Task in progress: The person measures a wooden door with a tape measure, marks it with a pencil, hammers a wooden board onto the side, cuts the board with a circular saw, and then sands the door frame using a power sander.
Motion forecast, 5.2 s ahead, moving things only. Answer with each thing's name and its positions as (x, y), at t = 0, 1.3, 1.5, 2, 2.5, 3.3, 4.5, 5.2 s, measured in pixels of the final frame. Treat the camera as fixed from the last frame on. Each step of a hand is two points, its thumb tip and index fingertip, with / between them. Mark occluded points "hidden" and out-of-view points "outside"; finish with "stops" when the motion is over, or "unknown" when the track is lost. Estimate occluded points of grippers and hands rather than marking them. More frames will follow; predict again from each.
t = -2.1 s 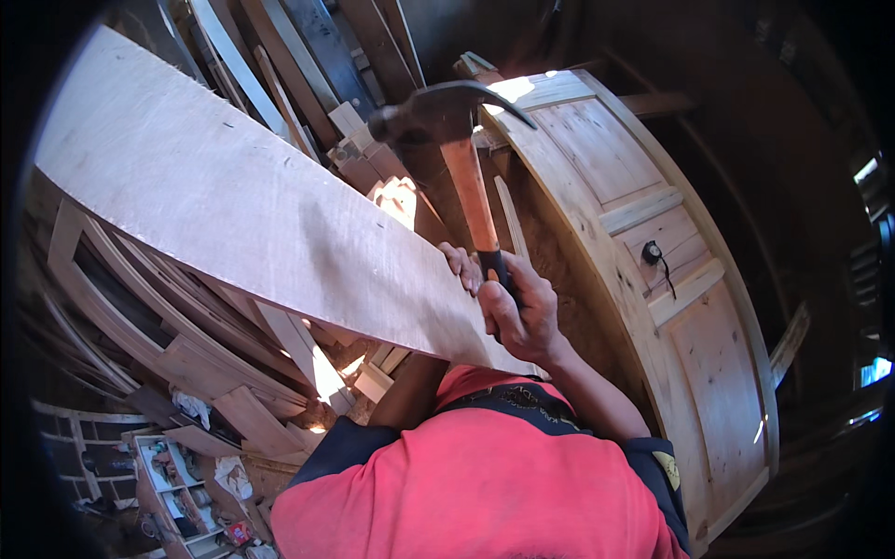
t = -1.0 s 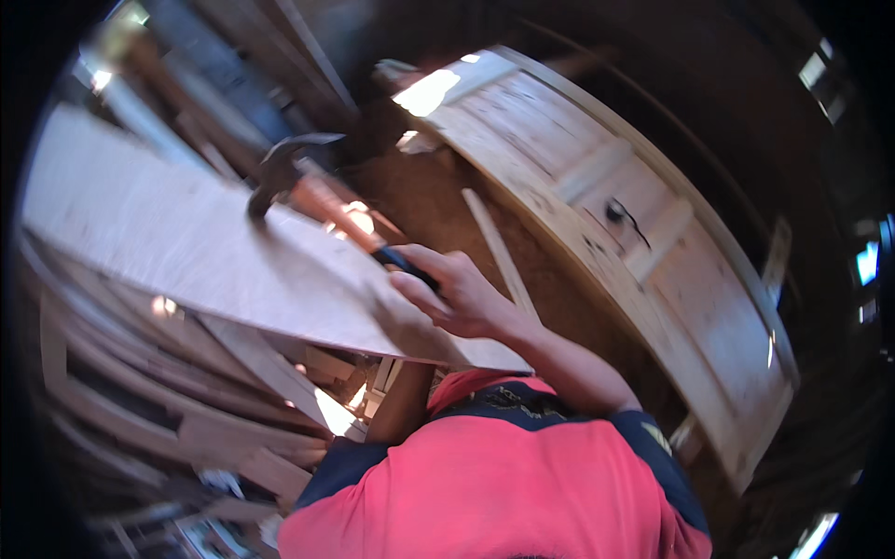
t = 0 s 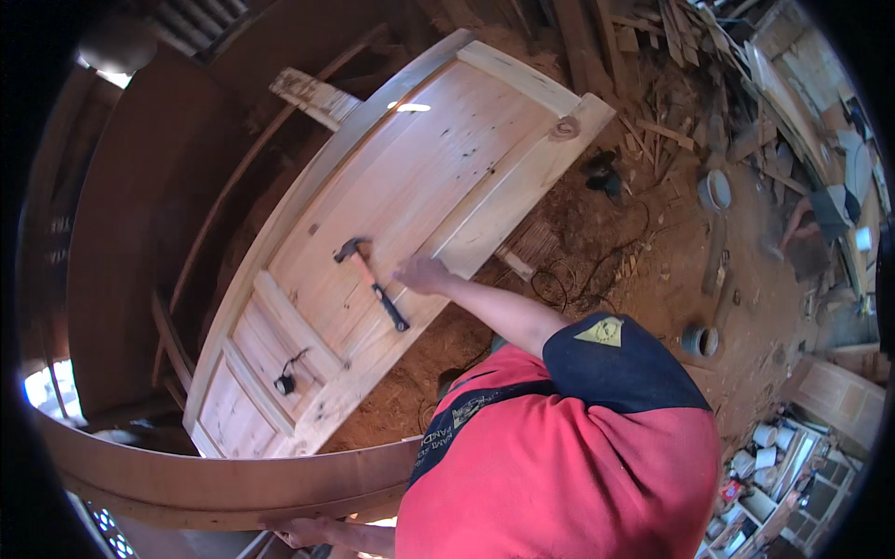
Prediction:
plywood guide board with wooden strips: (231, 489) (181, 272) (195, 247) (337, 146) (508, 97) (534, 81) stops
left hand: (259, 521)/(267, 512) (190, 287)/(194, 294) (192, 240)/(195, 247) (311, 75)/(315, 89) (482, 86)/(477, 95) (576, 216)/(565, 166) (577, 214)/(569, 176) (572, 222)/(569, 181)
right hand: (398, 271)/(408, 262) (491, 191)/(497, 186) (469, 230)/(467, 232) (555, 174)/(537, 174) (618, 152)/(613, 161) (604, 147)/(595, 155) stops

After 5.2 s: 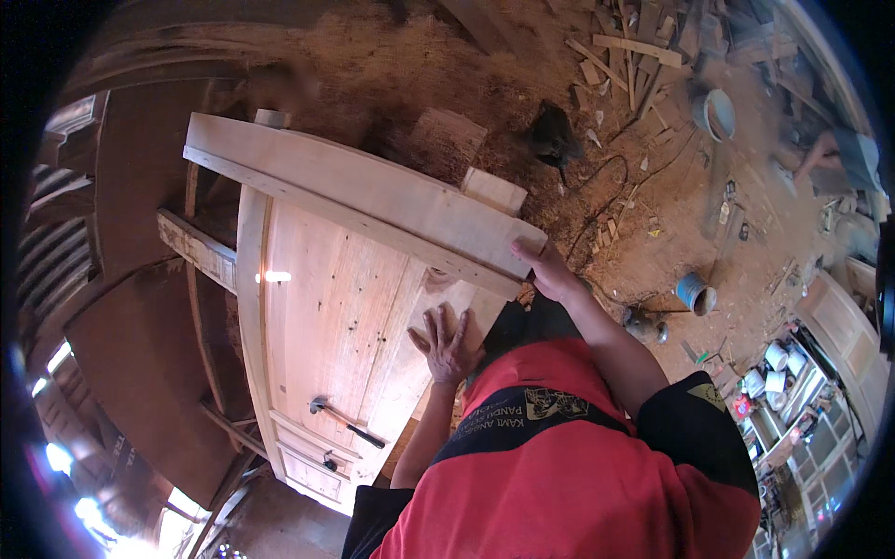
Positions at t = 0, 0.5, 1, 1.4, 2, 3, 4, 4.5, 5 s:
claw hammer with orange and black handle: (344, 421) (344, 421) (344, 421) (344, 421) (344, 421) (470, 196) (376, 119) (343, 96) (363, 75)
plywood guide board with wooden strips: (371, 196) (361, 194) (357, 195) (363, 203) (342, 198) (342, 198) (302, 170) stops
right hand: (513, 247)/(511, 237) (519, 254)/(520, 243) (521, 249)/(521, 240) (521, 239)/(518, 227) (611, 208)/(607, 207) (435, 252)/(437, 245) (361, 31)/(360, 36) (331, 93)/(339, 95) (344, 91)/(356, 89)

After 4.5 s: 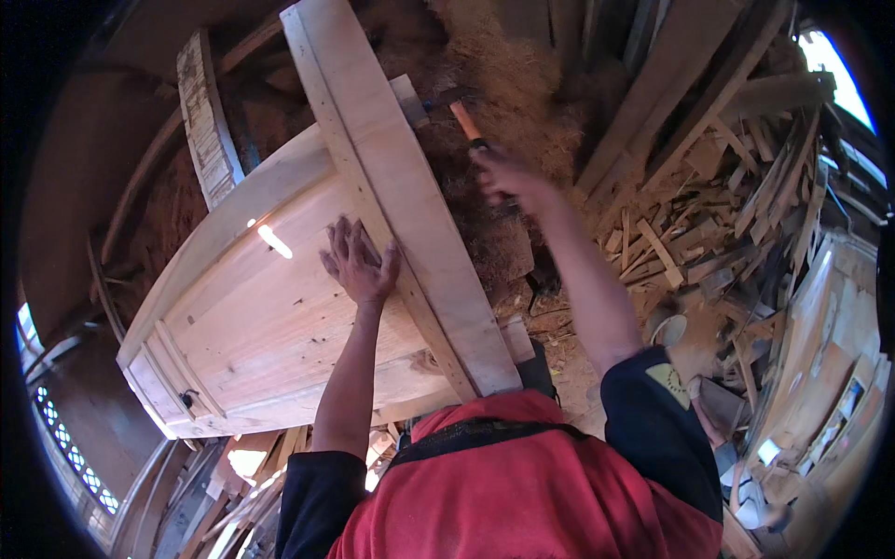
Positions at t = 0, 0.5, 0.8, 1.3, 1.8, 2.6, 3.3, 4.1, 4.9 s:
claw hammer with orange and black handle: (470, 130) (508, 140) (588, 290) (531, 334) (532, 334) (532, 333) (533, 334) (535, 338) (541, 342)
plywood guide board with wooden strips: (396, 189) (397, 195) (426, 236) (448, 281) (443, 289) (444, 287) (441, 289) (429, 259) (424, 257)
left hand: (391, 245)/(359, 220) (388, 244)/(356, 219) (387, 233)/(356, 214) (383, 212)/(344, 188) (386, 212)/(351, 188) (384, 212)/(344, 186) (379, 210)/(350, 190) (370, 188)/(337, 167) (377, 195)/(341, 168)
right hand: (484, 146)/(485, 151) (501, 169)/(508, 173) (556, 315)/(566, 322) (507, 371)/(515, 368) (510, 369)/(515, 365) (507, 368)/(515, 364) (508, 366)/(515, 368) (505, 369)/(515, 370) (509, 372)/(520, 374)

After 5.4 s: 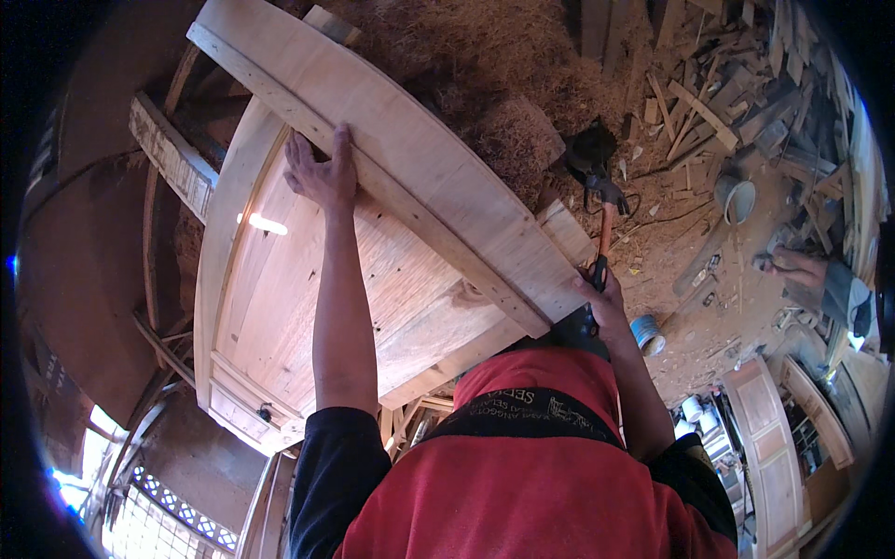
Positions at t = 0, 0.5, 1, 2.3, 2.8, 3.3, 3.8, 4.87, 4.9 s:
claw hammer with orange and black handle: (606, 235) (605, 236) (597, 226) (604, 294) (538, 331) (506, 351) (516, 312) (521, 221) (519, 220)
plywood guide board with wooden strips: (406, 168) (405, 169) (411, 163) (426, 174) (423, 173) (422, 173) (424, 166) (391, 148) (390, 149)
left hand: (347, 128)/(297, 127) (348, 126)/(296, 125) (495, 156)/(497, 131) (510, 176)/(485, 162) (510, 175)/(486, 160) (518, 177)/(490, 161) (513, 176)/(488, 162) (363, 145)/(301, 140) (363, 145)/(301, 139)
right hand: (575, 281)/(588, 277) (577, 281)/(582, 267) (571, 274)/(579, 267) (617, 351)/(621, 343) (574, 366)/(582, 350) (548, 360)/(557, 348) (556, 348)/(568, 338) (543, 258)/(548, 239) (540, 258)/(545, 238)

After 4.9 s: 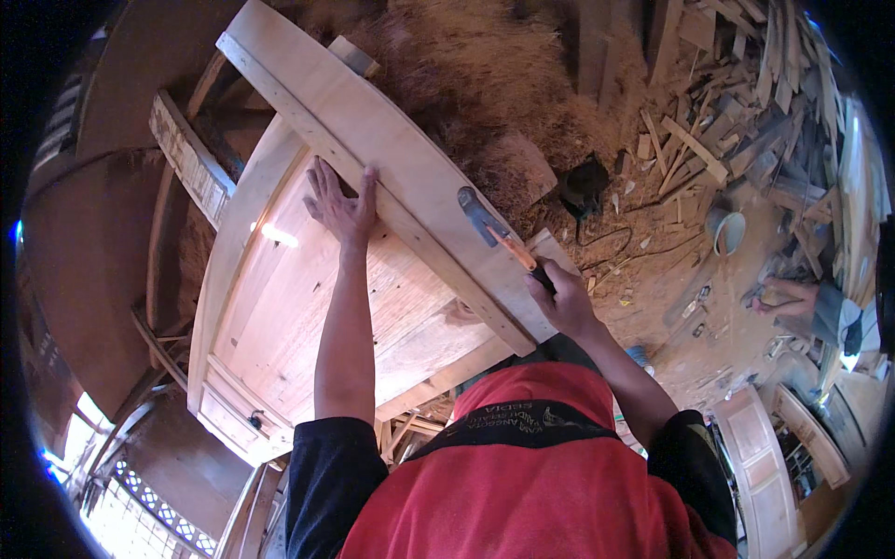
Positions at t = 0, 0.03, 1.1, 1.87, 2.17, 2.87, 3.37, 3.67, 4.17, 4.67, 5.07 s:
claw hammer with orange and black handle: (513, 249) (511, 247) (325, 104) (277, 249) (305, 285) stops
plywood guide board with wooden strips: (399, 175) (397, 175) (438, 216) stops
blue circular saw: (583, 187) (583, 187) (583, 187) (583, 187) (583, 187) (578, 192) (616, 212) (643, 308) (618, 385) (567, 365) (561, 354)
left hand: (374, 170)/(318, 159) (374, 170)/(318, 159) (383, 168)/(325, 153) (386, 162)/(331, 147) (376, 173)/(326, 159) (339, 253)/(317, 228) (349, 241)/(323, 227) (396, 216)/(364, 201) (470, 361)/(451, 332) (446, 348)/(445, 331) (446, 347)/(444, 329)
right hand: (530, 281)/(535, 264) (528, 280)/(533, 263) (333, 152)/(334, 130) (360, 175)/(321, 154) (366, 242)/(342, 217) (548, 224)/(550, 220) (602, 217)/(606, 199) (648, 303)/(648, 300) (615, 408)/(622, 392) (570, 399)/(580, 375) (566, 392)/(570, 369)

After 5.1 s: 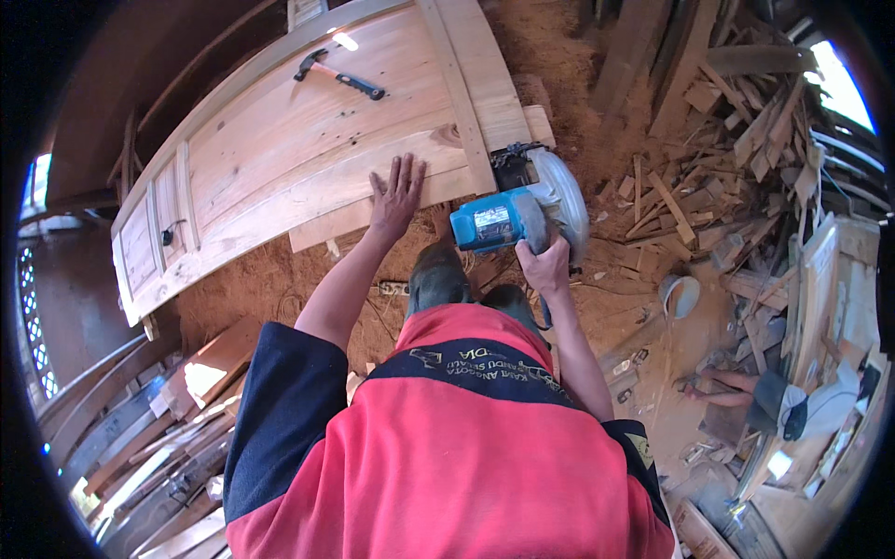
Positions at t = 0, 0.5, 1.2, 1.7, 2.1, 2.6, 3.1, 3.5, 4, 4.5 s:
blue circular saw: (524, 210) (519, 196) (513, 189) (503, 167) (495, 159) (495, 147) (480, 110) (462, 59) (446, 15) (436, 1)
left hand: (408, 195)/(422, 163) (407, 197)/(422, 164) (408, 197)/(422, 165) (404, 200)/(420, 168) (403, 205)/(414, 177) (394, 211)/(409, 179) (398, 211)/(417, 171) (414, 232)/(424, 172) (404, 221)/(424, 174) (385, 224)/(415, 189)
right hand: (521, 239)/(530, 222) (513, 224)/(523, 203) (509, 215)/(517, 195) (498, 191)/(509, 174) (485, 184)/(497, 169) (480, 168)/(490, 151) (464, 120)/(483, 109) (441, 52)/(460, 50) outside/(437, 4) outside

